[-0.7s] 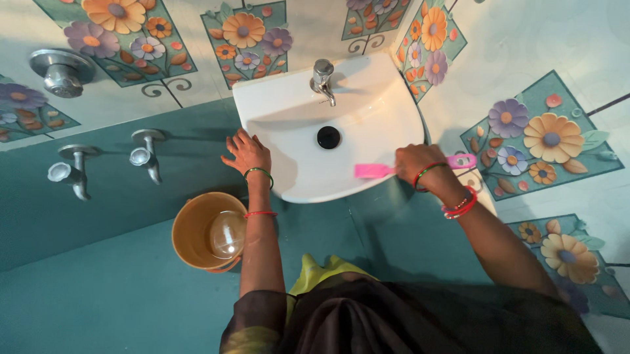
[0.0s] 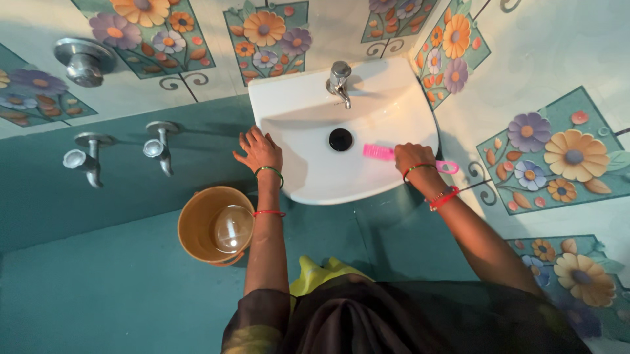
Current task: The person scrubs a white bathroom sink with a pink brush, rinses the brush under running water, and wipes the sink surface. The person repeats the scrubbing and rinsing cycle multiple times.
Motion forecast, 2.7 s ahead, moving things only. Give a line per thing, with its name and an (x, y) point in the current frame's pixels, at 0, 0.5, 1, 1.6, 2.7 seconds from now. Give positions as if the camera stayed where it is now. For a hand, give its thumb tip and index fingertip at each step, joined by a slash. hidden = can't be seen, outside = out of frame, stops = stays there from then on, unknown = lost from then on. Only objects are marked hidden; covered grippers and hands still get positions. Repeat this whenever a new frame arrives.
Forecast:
pink scrub brush: (408, 158) (357, 176) (331, 170) (327, 176) (429, 138)
left hand: (267, 136)/(256, 129) (267, 136)/(257, 128) (266, 136)/(255, 127) (263, 126)/(249, 120) (258, 129)/(243, 125)
right hand: (402, 157)/(403, 160) (351, 173)/(356, 180) (327, 170)/(335, 176) (318, 174)/(323, 180) (422, 138)/(420, 141)

